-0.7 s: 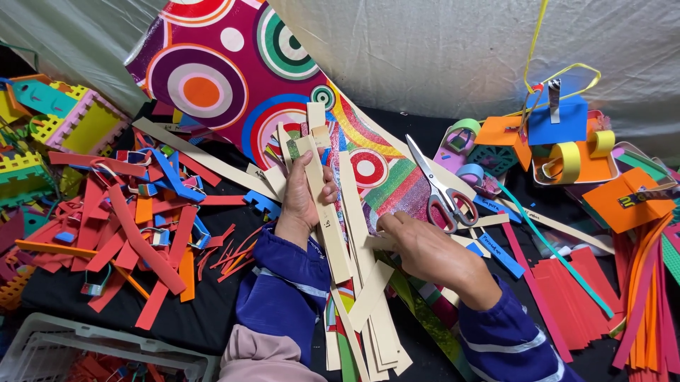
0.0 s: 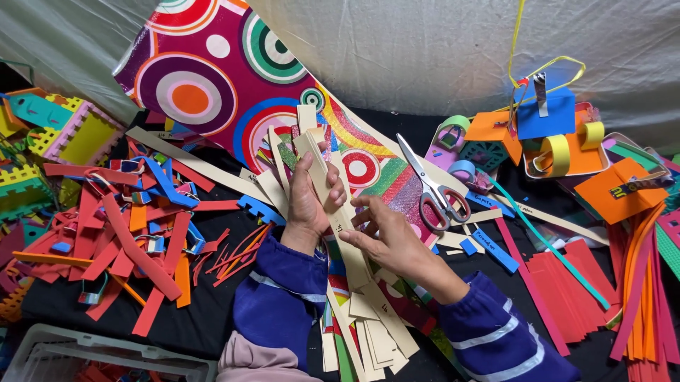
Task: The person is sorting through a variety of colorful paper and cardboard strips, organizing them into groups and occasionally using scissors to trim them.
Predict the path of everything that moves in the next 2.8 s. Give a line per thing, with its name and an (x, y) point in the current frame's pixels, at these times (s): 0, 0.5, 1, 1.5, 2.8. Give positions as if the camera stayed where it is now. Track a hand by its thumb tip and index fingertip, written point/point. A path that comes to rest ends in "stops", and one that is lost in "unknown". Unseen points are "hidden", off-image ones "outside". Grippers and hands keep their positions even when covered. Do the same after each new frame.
bundle of cream cardboard strips: (330, 202) (405, 189) (403, 190) (401, 196) (406, 192)
left hand: (308, 152)/(326, 143) (349, 179)/(343, 168) (344, 184)/(334, 176) (354, 197)/(342, 174) (353, 194)/(336, 160)
right hand: (343, 234)/(353, 204) (409, 201)/(412, 183) (409, 199)/(407, 186) (398, 204)/(408, 199) (402, 204)/(416, 194)

